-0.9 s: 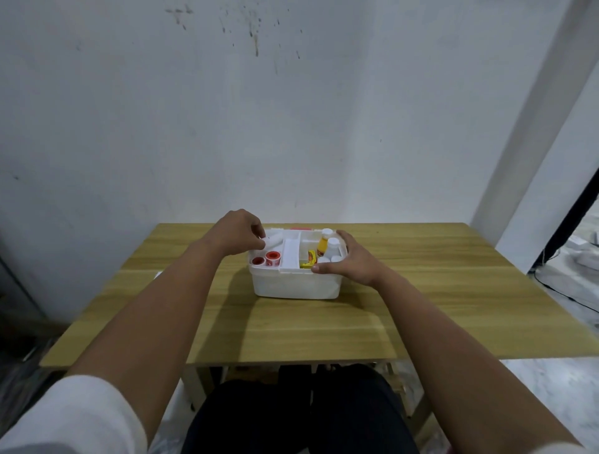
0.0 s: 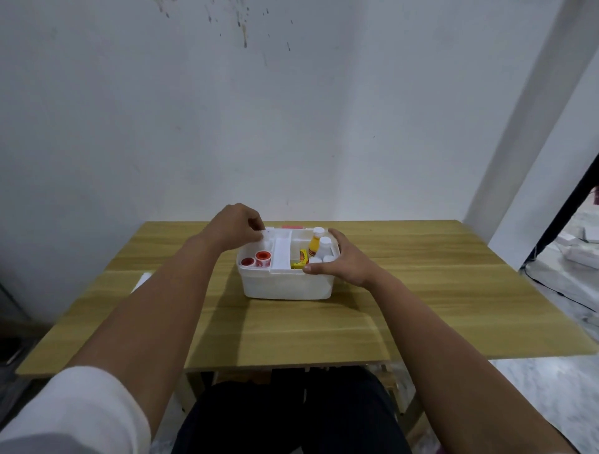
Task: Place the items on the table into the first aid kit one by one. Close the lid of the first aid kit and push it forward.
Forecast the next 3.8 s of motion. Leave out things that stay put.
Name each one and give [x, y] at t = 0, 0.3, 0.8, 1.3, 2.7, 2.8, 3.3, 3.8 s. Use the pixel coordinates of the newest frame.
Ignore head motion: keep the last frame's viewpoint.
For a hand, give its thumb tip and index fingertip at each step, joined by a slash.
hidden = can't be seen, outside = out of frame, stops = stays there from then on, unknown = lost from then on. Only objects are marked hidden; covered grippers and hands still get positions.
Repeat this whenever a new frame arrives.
white first aid kit with clear lid: [287, 269] [287, 269] [287, 269] [287, 269] [288, 266] [288, 266] [287, 272] [295, 258]
long white bandage roll: [141, 283] [141, 283] [168, 263] [188, 247] [279, 256] [279, 256] hidden hidden
left hand: [258, 234]/[261, 231] [261, 233]/[266, 230] [173, 265]/[164, 262] [195, 243]/[187, 233] [251, 194]/[251, 217] [245, 185]/[245, 203] [279, 270]/[266, 233] [275, 270]/[258, 219]
right hand: [307, 270]/[326, 230] [307, 270]/[325, 230] [306, 270]/[323, 231] [302, 271]/[326, 232] [325, 202]/[320, 231] [326, 195]/[322, 223] [294, 282]/[311, 232] [314, 276]/[324, 221]

